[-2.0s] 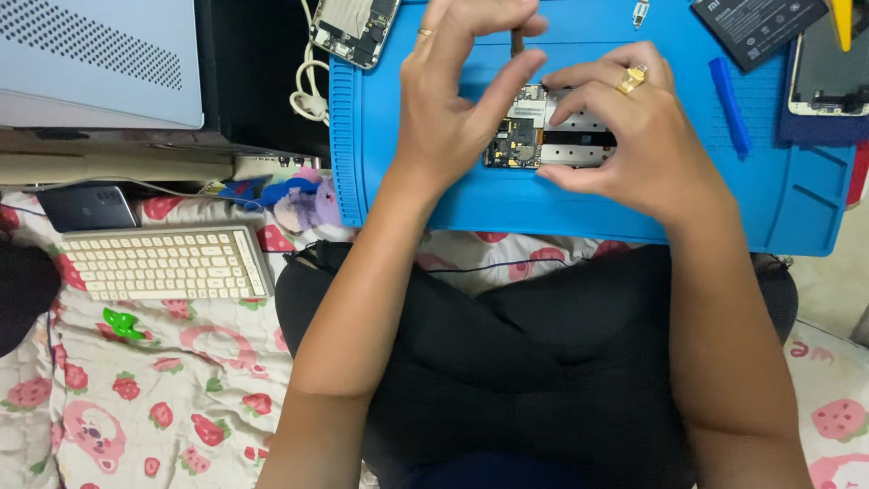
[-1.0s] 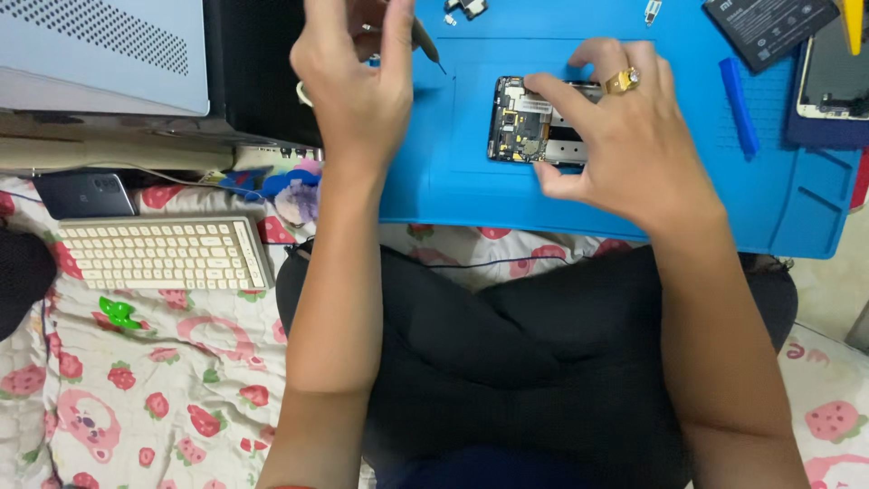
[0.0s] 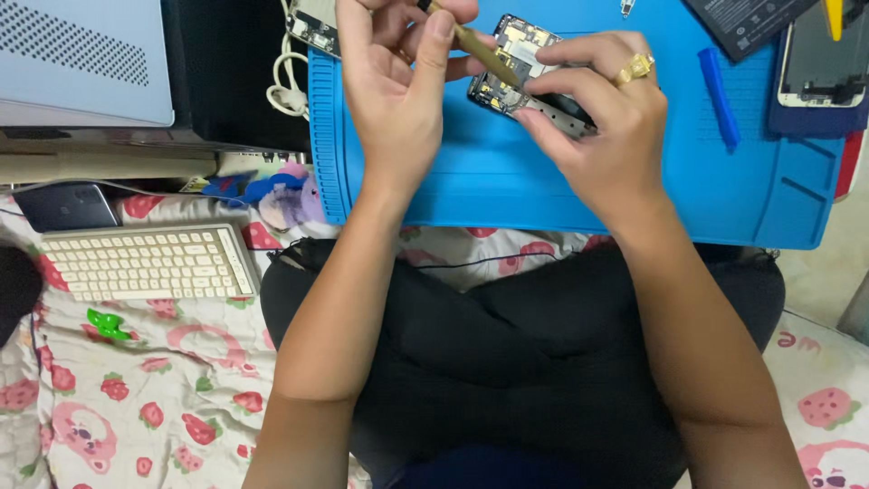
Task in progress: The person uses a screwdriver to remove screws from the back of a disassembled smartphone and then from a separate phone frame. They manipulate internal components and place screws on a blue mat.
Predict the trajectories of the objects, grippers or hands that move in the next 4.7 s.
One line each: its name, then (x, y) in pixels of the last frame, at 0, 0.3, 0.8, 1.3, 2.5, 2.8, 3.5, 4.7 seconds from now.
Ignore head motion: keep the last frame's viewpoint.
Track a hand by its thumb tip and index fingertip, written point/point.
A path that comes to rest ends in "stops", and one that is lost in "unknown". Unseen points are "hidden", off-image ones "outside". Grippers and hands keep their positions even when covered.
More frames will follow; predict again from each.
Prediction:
brass-coloured screwdriver: (478, 49) (482, 50) (486, 47) (492, 54) (548, 54) (553, 48) (550, 40) hidden
left hand: (445, 23)/outside (447, 22)/outside (452, 25)/outside (470, 47)/(447, 6) (530, 64)/(545, 46) (531, 53)/(555, 35) (541, 62)/(546, 32) (541, 63)/(539, 46)
right hand: (515, 97)/(535, 87) (526, 89)/(541, 96) (525, 90)/(544, 96) (510, 131)/(547, 55) (533, 122)/(550, 60) (537, 125)/(546, 55) (534, 125)/(544, 61) (536, 122)/(545, 68)

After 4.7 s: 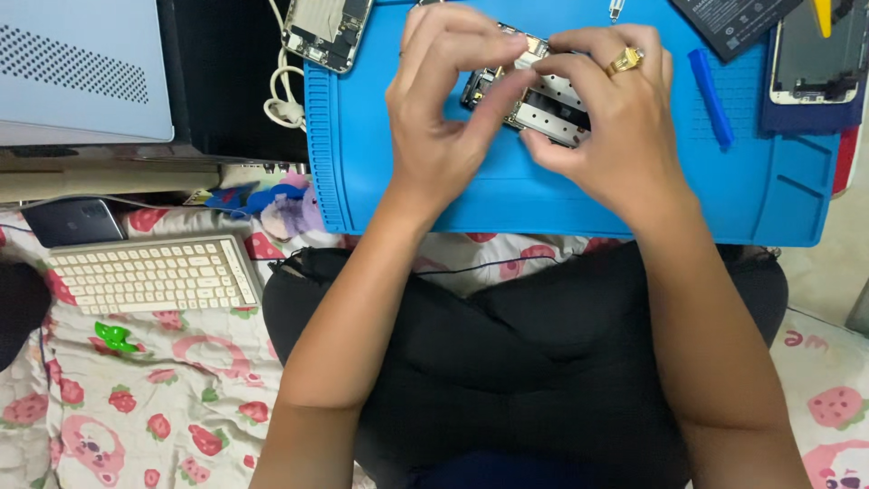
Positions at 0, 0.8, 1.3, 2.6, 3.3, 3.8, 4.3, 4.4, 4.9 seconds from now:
brass-coloured screwdriver: hidden hidden hidden hidden (387, 58) (494, 109) (483, 101) (481, 99) (469, 91)
opened black smartphone with exposed circuit board: (535, 92) (531, 97) (531, 98) (533, 103) (534, 89) (552, 50) (551, 60) (550, 62) (553, 72)
left hand: (526, 68)/(523, 51) (527, 62)/(537, 49) (536, 65)/(542, 43) (549, 80)/(545, 47) (362, 23)/outside (563, 118)/(557, 76) (492, 65)/(514, 70) (492, 68)/(516, 67) (506, 83)/(481, 107)
right hand: (528, 125)/(535, 72) (530, 125)/(534, 70) (532, 126)/(537, 71) (530, 128)/(537, 76) (527, 129)/(546, 71) (574, 82)/(574, 41) (581, 66)/(571, 49) (581, 66)/(574, 58) (589, 64)/(588, 74)

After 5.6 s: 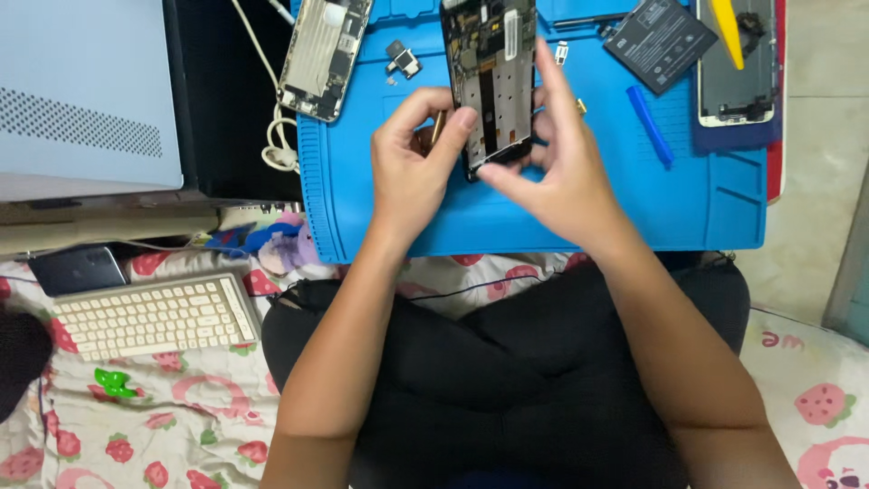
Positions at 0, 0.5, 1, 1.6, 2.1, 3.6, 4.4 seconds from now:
brass-coloured screwdriver: (437, 130) (458, 137) (441, 129) (456, 137) stops
opened black smartphone with exposed circuit board: (492, 79) (506, 75) (556, 34) (558, 12) (555, 31) stops
yellow pry tool: (726, 27) (726, 27) (726, 27) (726, 27) (726, 27) outside outside
small black phone component: (750, 30) (750, 30) (750, 30) (750, 30) (752, 32) (524, 48) (524, 48)
left hand: (467, 112)/(456, 129) (483, 124)/(466, 137) (465, 117)/(466, 81) (480, 131)/(493, 108) (481, 133)/(495, 113) stops
right hand: (480, 161)/(543, 40) (489, 151)/(553, 37) (561, 95)/(587, 14) (575, 63)/(577, 12) (726, 35)/(768, 5) (725, 18)/(746, 11) (759, 29)/(784, 4)

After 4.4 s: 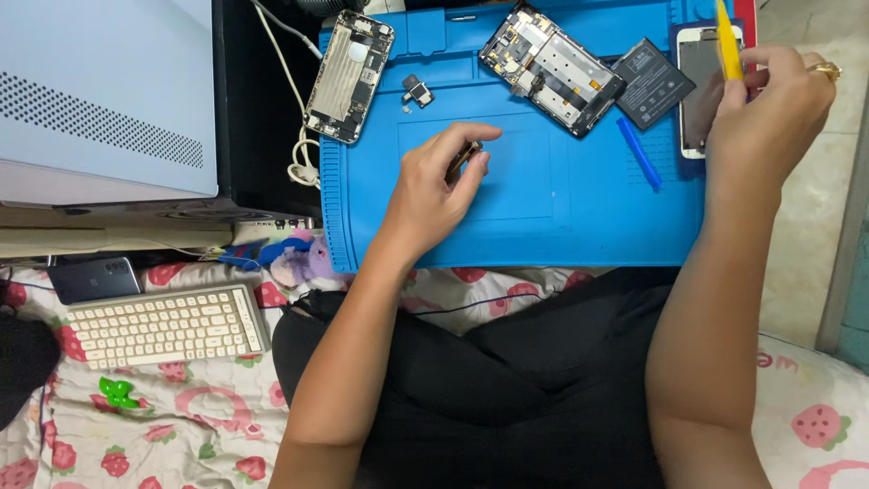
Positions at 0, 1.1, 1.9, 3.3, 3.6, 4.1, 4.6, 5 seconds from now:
brass-coloured screwdriver: (463, 158) (454, 135) (431, 132) (429, 140) (434, 146) (440, 123) (461, 153) (466, 160)
yellow pry tool: (728, 41) (560, 53) stops
white-framed phone screen assembly: (703, 90) (712, 88) (793, 72) (689, 103) (696, 110) (656, 117) (564, 182) (561, 184)
navy blue phone back cover: hidden (705, 28) (723, 133) (658, 63) (688, 120) stops
left hand: (485, 155)/(498, 139) (465, 140)/(468, 94) (454, 136)/(457, 145) (454, 136)/(456, 138) (462, 143)/(463, 148) (437, 128)/(429, 134) (476, 158)/(481, 143) (483, 164)/(489, 152)
right hand: (732, 72)/(753, 52) (702, 76)/(758, 46) (838, 65)/(826, 77) (647, 104)/(721, 69) (667, 90)/(744, 61) (690, 68)/(704, 51) (562, 117)/(564, 114) (550, 122)/(557, 117)

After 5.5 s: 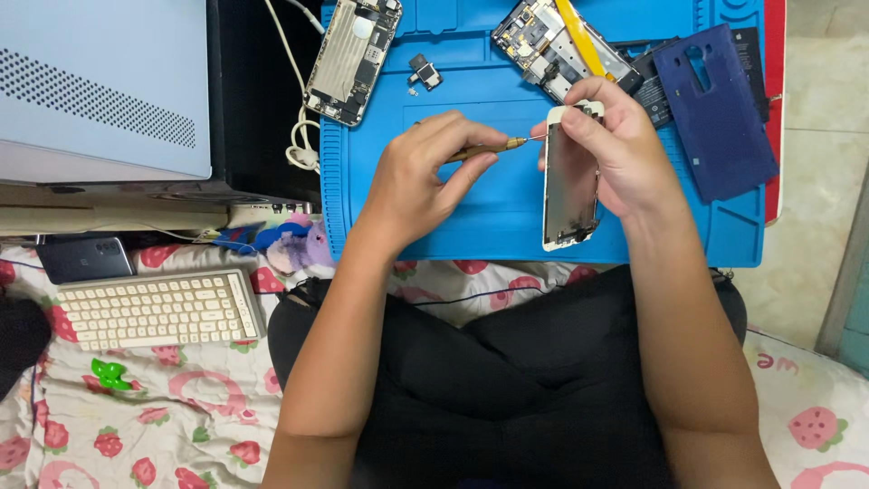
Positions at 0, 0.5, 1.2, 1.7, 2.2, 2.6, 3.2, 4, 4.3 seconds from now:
left hand: (495, 155)/(503, 147) (493, 153)/(500, 150) (496, 160)/(498, 122) (489, 155)/(494, 153) (489, 161)/(501, 138) (489, 163)/(503, 145) (486, 151)/(501, 135) (497, 156)/(508, 145) (496, 157)/(507, 144)
right hand: (562, 111)/(569, 107) (558, 112)/(566, 109) (533, 130)/(553, 116) (530, 131)/(550, 116) (529, 134)/(550, 117) (540, 124)/(556, 111) (536, 127)/(557, 108) stops

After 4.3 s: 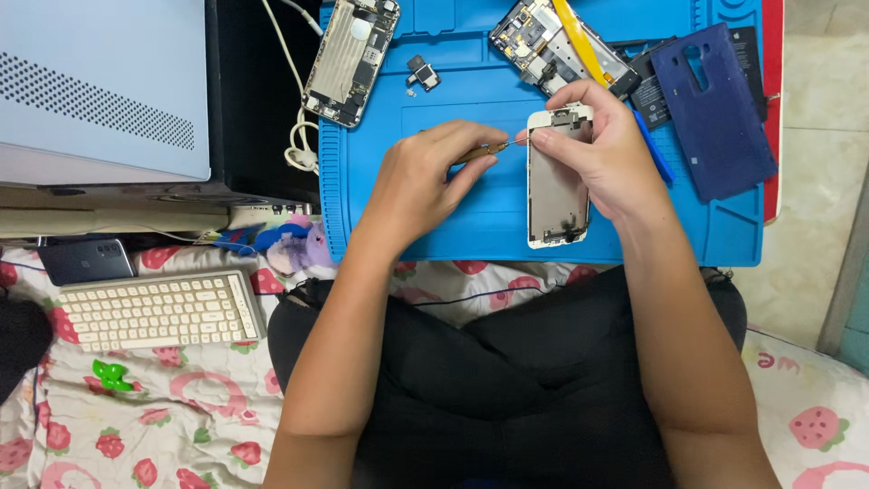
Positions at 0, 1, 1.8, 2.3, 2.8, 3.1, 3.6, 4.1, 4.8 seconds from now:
brass-coloured screwdriver: (471, 153) (470, 160) (462, 165) (463, 167) (461, 166) (464, 153) (478, 165) (477, 166) (486, 164)
white-framed phone screen assembly: (559, 177) (557, 182) (555, 183) (556, 184) (558, 183) (574, 188) (570, 193) stops
left hand: (494, 157)/(505, 145) (492, 162)/(508, 136) (490, 161)/(499, 149) (489, 161)/(494, 156) (488, 161)/(498, 156) (486, 151)/(494, 147) (509, 166)/(511, 162) stops
right hand: (532, 131)/(552, 112) (522, 138)/(544, 119) (527, 137)/(540, 124) (526, 143)/(542, 125) (531, 138)/(546, 122) (561, 137)/(565, 117) (551, 141)/(559, 122) (546, 140)/(556, 121) (539, 145)/(560, 121)

